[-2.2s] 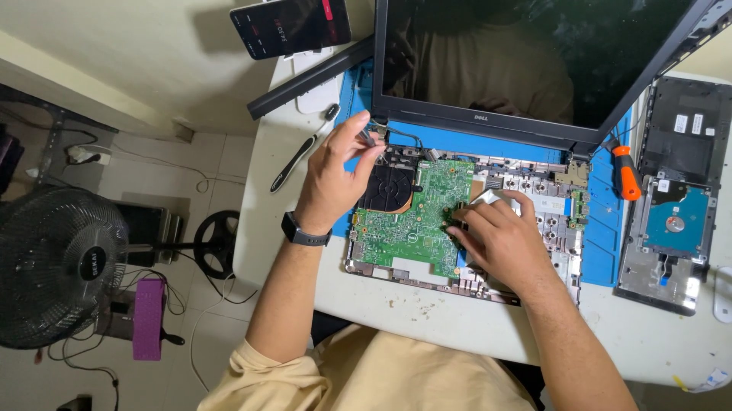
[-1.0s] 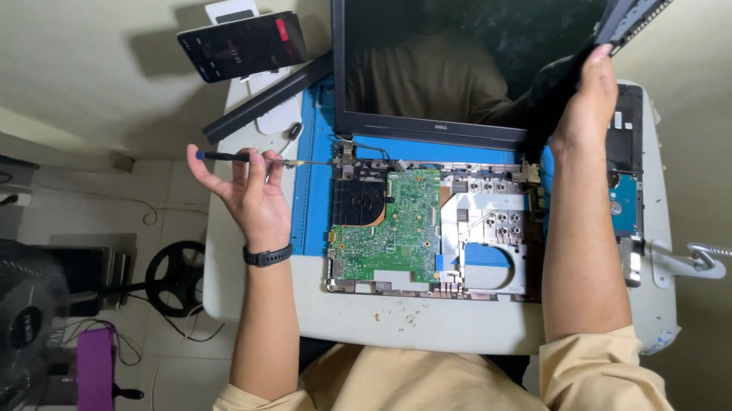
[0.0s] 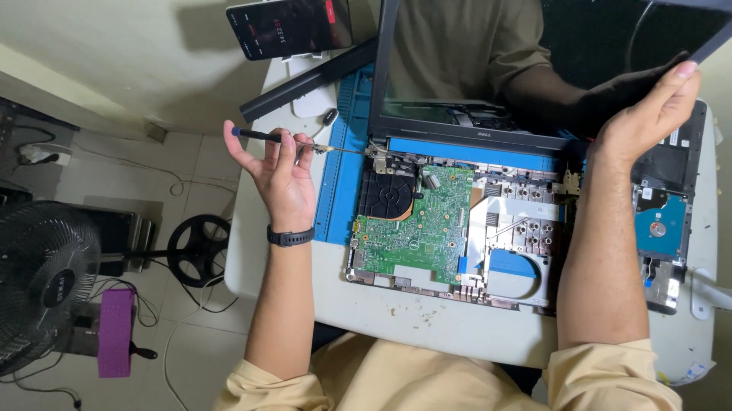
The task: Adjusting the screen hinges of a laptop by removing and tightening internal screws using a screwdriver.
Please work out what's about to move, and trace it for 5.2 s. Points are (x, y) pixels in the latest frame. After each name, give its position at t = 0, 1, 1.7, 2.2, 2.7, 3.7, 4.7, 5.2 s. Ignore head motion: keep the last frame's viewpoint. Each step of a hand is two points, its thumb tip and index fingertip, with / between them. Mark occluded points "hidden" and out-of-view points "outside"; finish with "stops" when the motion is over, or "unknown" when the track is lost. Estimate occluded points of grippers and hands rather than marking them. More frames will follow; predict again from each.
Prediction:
thin black screwdriver with blue cap: (295, 143) (295, 142) (302, 145) (317, 136) (351, 140) (381, 137) stops
Dell laptop with hinged screen: (520, 69) (521, 81) (513, 78) (512, 78) (512, 82) (514, 84) (510, 84) (508, 85)
left hand: (287, 137)/(229, 124) (290, 136)/(227, 125) (314, 143)/(238, 124) (333, 140)/(273, 106) (361, 146)/(330, 111) (387, 146)/(383, 112) (390, 146)/(398, 120) (386, 145)/(392, 117)
right hand: (688, 76)/(657, 94) (694, 88)/(657, 106) (693, 93)/(662, 113) (686, 99)/(712, 69) (689, 98)/(659, 116) (696, 101)/(662, 114) (693, 99)/(674, 80) (689, 95)/(683, 70)

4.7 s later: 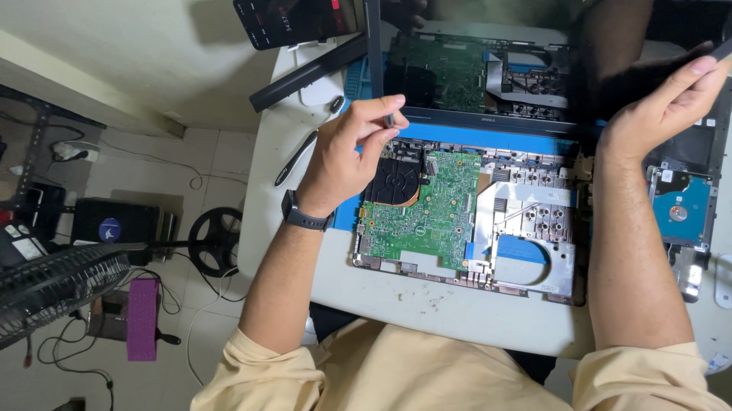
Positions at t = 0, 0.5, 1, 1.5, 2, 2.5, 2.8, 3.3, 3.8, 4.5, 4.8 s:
left hand: (391, 128)/(397, 100) (387, 127)/(391, 97) (387, 126)/(395, 94) (394, 122)/(394, 93) (397, 117)/(392, 87) (394, 130)/(399, 104) (410, 125)/(404, 96) (403, 130)/(405, 99) (404, 126)/(410, 104) (397, 123)/(406, 89) (396, 121)/(404, 88)
right hand: (710, 69)/(690, 51) (705, 65)/(699, 39) (703, 66)/(693, 46) (704, 54)/(680, 53) (703, 31)/(702, 4) (718, 48)/(699, 21) (720, 49)/(704, 20) (722, 41)/(705, 12) (715, 39)/(708, 7) (694, 47)/(688, 29) (697, 47)/(693, 17)

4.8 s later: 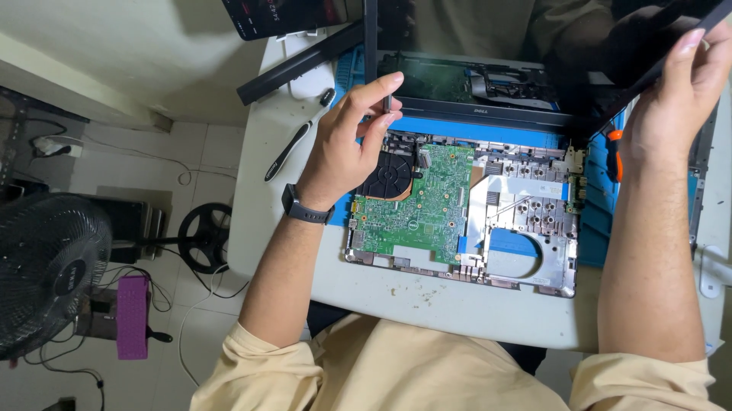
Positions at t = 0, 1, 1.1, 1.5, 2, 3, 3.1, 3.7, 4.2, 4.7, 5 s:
thin black screwdriver with blue cap: (387, 106) (370, 107) (372, 102) (380, 102) (377, 100) (361, 113) (361, 113) (359, 113) (360, 111) (381, 108) (379, 106)
left hand: (388, 115)/(396, 81) (392, 110)/(369, 79) (388, 112)/(372, 74) (399, 111)/(383, 73) (375, 110)/(378, 72) (375, 117)/(348, 90) (374, 118)/(350, 90) (372, 119)/(347, 91) (372, 120)/(354, 91) (391, 120)/(383, 79) (393, 119)/(379, 79)
right hand: (690, 40)/(686, 9) (681, 62)/(690, 38) (681, 63)/(693, 38) (683, 63)/(687, 43) (682, 65)/(691, 39) stops

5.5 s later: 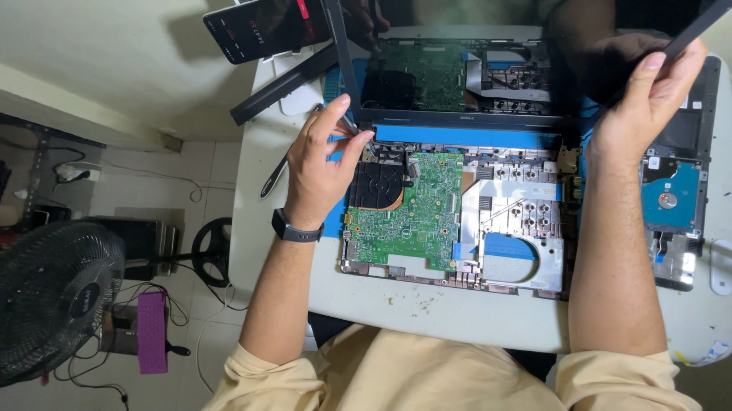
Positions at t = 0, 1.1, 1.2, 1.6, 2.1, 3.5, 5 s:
thin black screwdriver with blue cap: (351, 126) (342, 129) (341, 128) (342, 128) (348, 128) (345, 128) (299, 147)
left hand: (368, 134)/(343, 102) (353, 135)/(326, 102) (353, 134)/(325, 101) (355, 136)/(330, 103) (363, 136)/(340, 104) (366, 129)/(331, 103) (297, 137)/(246, 136)
right hand: (660, 56)/(669, 30) (659, 54)/(671, 27) (660, 56)/(669, 30) (659, 53)/(663, 32) (669, 53)/(675, 28) (666, 55)/(667, 35) (656, 23)/(661, 17)

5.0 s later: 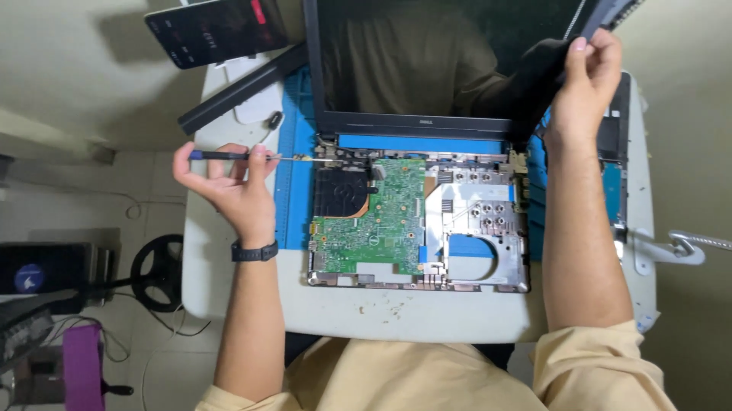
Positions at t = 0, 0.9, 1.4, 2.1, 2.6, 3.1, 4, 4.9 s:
thin black screwdriver with blue cap: (258, 158) (244, 158) (243, 160) (244, 158) (245, 157) (243, 159) (246, 161) (257, 166)
left hand: (256, 147)/(199, 147) (238, 148)/(185, 155) (227, 151)/(170, 161) (228, 148)/(170, 159) (231, 148)/(174, 157) (231, 150)/(171, 159) (235, 150)/(178, 158) (270, 158)/(203, 151)
right hand: (581, 42)/(584, 37) (556, 44)/(571, 36) (340, 163)/(340, 159) (343, 158)/(348, 150) (338, 160)/(345, 155) (334, 157)/(343, 153) (361, 144)/(359, 144) (320, 171)/(310, 149)

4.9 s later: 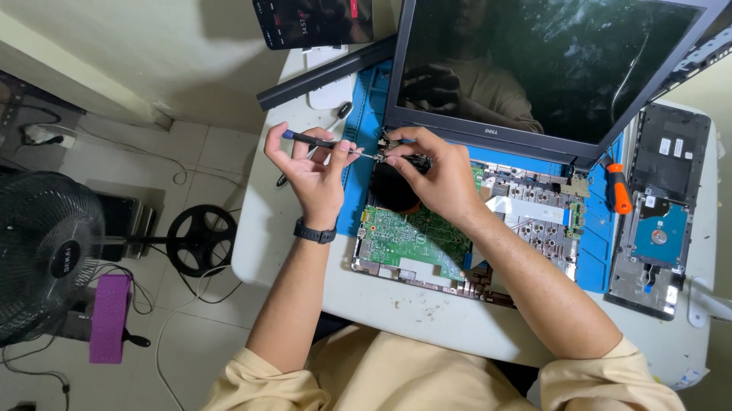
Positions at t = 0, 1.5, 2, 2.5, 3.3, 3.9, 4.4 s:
thin black screwdriver with blue cap: (329, 145) (406, 160) (449, 170) (459, 161) (465, 155) (449, 159) (450, 154)
left hand: (343, 139)/(285, 122) (416, 163)/(392, 124) (450, 176)/(469, 146) (465, 167)/(480, 132) (466, 163)/(487, 131) (465, 169)/(469, 125) (456, 162)/(475, 124)
right hand: (390, 159)/(385, 136) (441, 207)/(440, 196) (441, 206)/(439, 194) (440, 206)/(439, 201) (444, 206)/(443, 198) stops

